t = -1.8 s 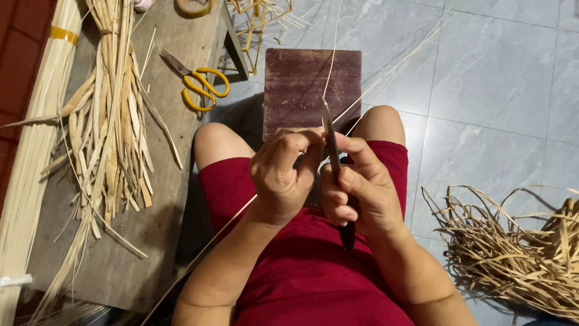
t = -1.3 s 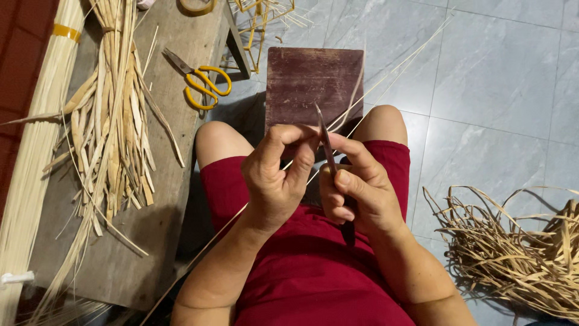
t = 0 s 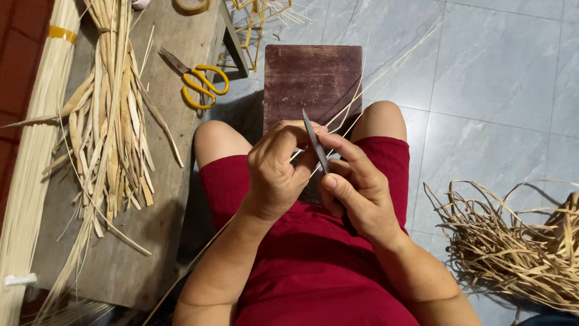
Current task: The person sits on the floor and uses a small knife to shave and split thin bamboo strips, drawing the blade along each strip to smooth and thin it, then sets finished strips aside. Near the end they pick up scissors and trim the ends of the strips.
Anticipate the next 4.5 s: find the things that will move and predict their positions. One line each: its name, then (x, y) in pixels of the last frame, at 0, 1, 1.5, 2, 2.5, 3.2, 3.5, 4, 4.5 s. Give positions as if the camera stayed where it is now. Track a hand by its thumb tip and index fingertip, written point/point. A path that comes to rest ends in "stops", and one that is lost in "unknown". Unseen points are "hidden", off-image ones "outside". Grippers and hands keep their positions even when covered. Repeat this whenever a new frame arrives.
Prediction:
small black-handled knife: (326, 169) (327, 167) (326, 166) (328, 163) (321, 169) (313, 168) (312, 173) (305, 167) (303, 171)
thin bamboo strip: (351, 102) (350, 98) (349, 96) (349, 98) (345, 102) (345, 100) (339, 107) (337, 107) (339, 141)
left hand: (318, 140)/(318, 130) (318, 140)/(319, 131) (317, 141)/(320, 127) (313, 140)/(309, 127) (303, 143)/(294, 140) (287, 144)/(280, 138) (290, 146)/(282, 143) (274, 153)/(265, 146) (269, 163)/(260, 161)
right hand: (329, 177)/(325, 135) (329, 170)/(326, 137) (329, 169)/(323, 138) (330, 164)/(323, 134) (326, 170)/(313, 137) (316, 171)/(304, 136) (315, 177)/(302, 140) (304, 174)/(298, 138) (297, 180)/(314, 145)

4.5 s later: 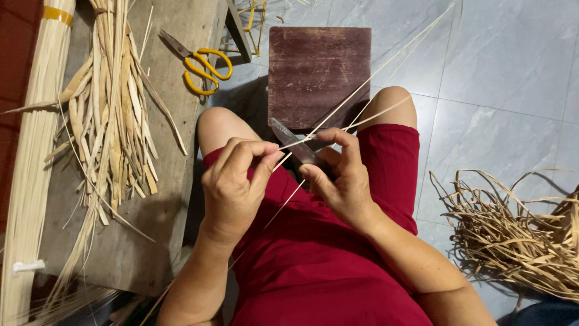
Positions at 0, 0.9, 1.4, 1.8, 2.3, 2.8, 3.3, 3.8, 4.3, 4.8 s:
small black-handled knife: (309, 159) (340, 133) (316, 151) (349, 122) (305, 157) (305, 162) (297, 169) (303, 159) (302, 164) (312, 146)
thin bamboo strip: (348, 128) (313, 156) (319, 130) (315, 151) (298, 152) (299, 155) (294, 158) (295, 166) (294, 161) (299, 162)
left hand: (276, 150)/(267, 149) (242, 226)/(245, 209) (297, 167)/(299, 158) (250, 232)/(263, 223) (286, 161)/(292, 171) (288, 163)/(297, 160) (285, 179)/(287, 184) (281, 202)/(284, 209) (283, 177)/(294, 189) (274, 213)/(281, 224)
right hand: (304, 168)/(322, 133) (334, 138)/(338, 114) (311, 156)/(311, 135) (343, 123)/(342, 107) (299, 162)/(297, 142) (303, 168)/(295, 145) (298, 174)/(291, 155) (304, 163)/(297, 148) (299, 167)/(295, 151) (310, 150)/(305, 137)

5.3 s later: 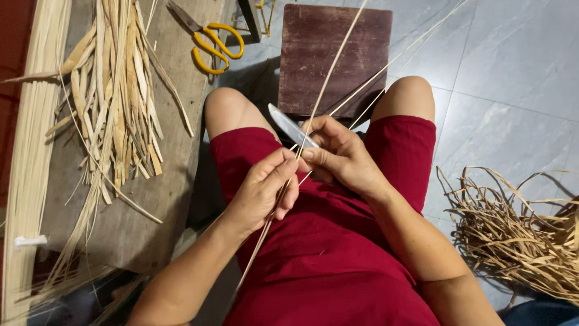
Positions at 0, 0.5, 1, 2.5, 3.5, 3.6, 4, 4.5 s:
small black-handled knife: (311, 147) (354, 101) (319, 133) (368, 91) (354, 99) (340, 107) (374, 93) (359, 103)
thin bamboo strip: (303, 145) (320, 148) (308, 135) (323, 129) (323, 128) (325, 120) (337, 120) (334, 122)
left hand: (289, 163)/(302, 175) (284, 205)/(292, 217) (302, 147)/(310, 159) (269, 179)/(282, 186) (290, 159)/(306, 161) (307, 142)/(322, 146) (294, 161)/(305, 171) (301, 160)/(314, 160)
right hand: (307, 152)/(302, 135) (346, 104)/(344, 95) (314, 135)/(309, 122) (363, 93)/(362, 83) (349, 100)/(348, 89) (337, 108)/(335, 97) (371, 94)/(370, 84) (358, 104)/(357, 94)

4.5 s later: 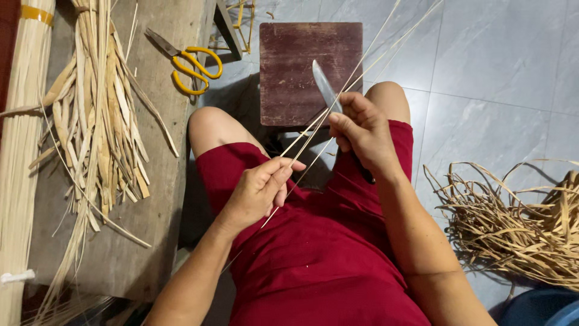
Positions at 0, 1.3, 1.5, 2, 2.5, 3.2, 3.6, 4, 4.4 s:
small black-handled knife: (337, 111) (443, 91) (471, 92) (319, 143) (461, 75) (403, 44) (364, 110) (352, 127) (352, 132)
thin bamboo strip: (315, 131) (310, 148) (262, 129) (311, 115) (320, 130) outside outside outside (44, 162)
left hand: (286, 171)/(298, 170) (215, 208)/(229, 211) (205, 201)/(219, 203) (281, 162)/(291, 171) (223, 212)/(236, 214) outside outside outside (75, 81)/(49, 47)
right hand: (336, 113)/(334, 103) (450, 70)/(450, 64) (473, 69)/(473, 64) (309, 141)/(298, 136) (467, 36)/(460, 39) (384, 29)/(372, 23) (350, 99)/(340, 96) (338, 117)/(332, 118) (339, 122)/(333, 125)

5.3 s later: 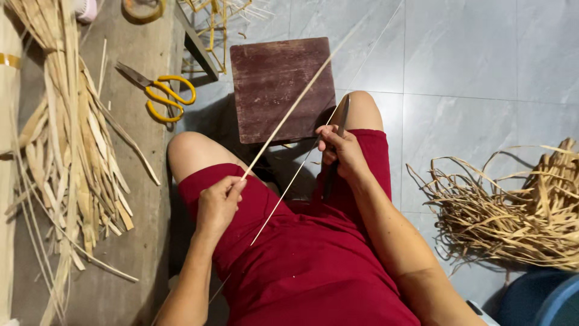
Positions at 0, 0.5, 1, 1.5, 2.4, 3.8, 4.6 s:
small black-handled knife: (337, 145) (340, 147) (315, 156) (436, 70) (324, 139) (336, 128) (293, 211)
thin bamboo strip: (262, 151) (239, 170) stops
thin bamboo strip: (312, 149) (312, 149) (299, 161) (324, 128) (284, 158) (315, 108) (313, 142)
left hand: (244, 182)/(244, 182) (279, 202)/(273, 188) (288, 186)/(293, 180) (206, 243)/(223, 244) (272, 187)/(288, 184) (243, 183)/(246, 157) (270, 178)/(266, 166)
right hand: (326, 131)/(321, 132) (329, 131)/(322, 132) (305, 146)/(301, 148) (436, 43)/(421, 44) (317, 109)/(306, 114) (330, 101)/(313, 117) (299, 219)/(283, 171)

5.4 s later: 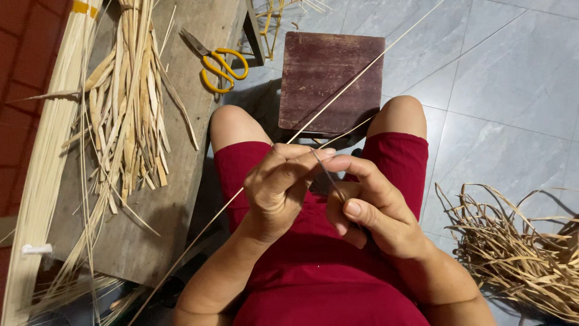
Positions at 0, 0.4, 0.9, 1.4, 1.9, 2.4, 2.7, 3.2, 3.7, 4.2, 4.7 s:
small black-handled knife: (344, 199) (360, 209) (368, 211) (369, 212) (368, 208) (363, 204) (360, 201) (360, 212) (362, 214) (360, 213) (358, 206)
thin bamboo strip: (366, 120) (363, 125) (370, 117) (369, 117) (368, 114) (369, 113) (368, 113) (367, 108) (367, 106) (366, 106) (356, 87)
left hand: (318, 162)/(325, 153) (329, 170)/(336, 167) (343, 177)/(347, 173) (338, 176)/(347, 169) (342, 174)/(348, 163) (342, 178)/(342, 172) (338, 176)/(339, 169) (331, 186)/(328, 177) (330, 188)/(329, 180) (332, 184)/(329, 175) (336, 180)/(327, 172)
right hand: (351, 203)/(329, 164) (364, 205)/(337, 170) (375, 211)/(347, 175) (377, 212)/(350, 176) (373, 208)/(349, 176) (371, 202)/(350, 177) (371, 196)/(352, 176) (372, 208)/(347, 186) (377, 214)/(348, 188) (372, 211)/(345, 185) (366, 202)/(346, 181)

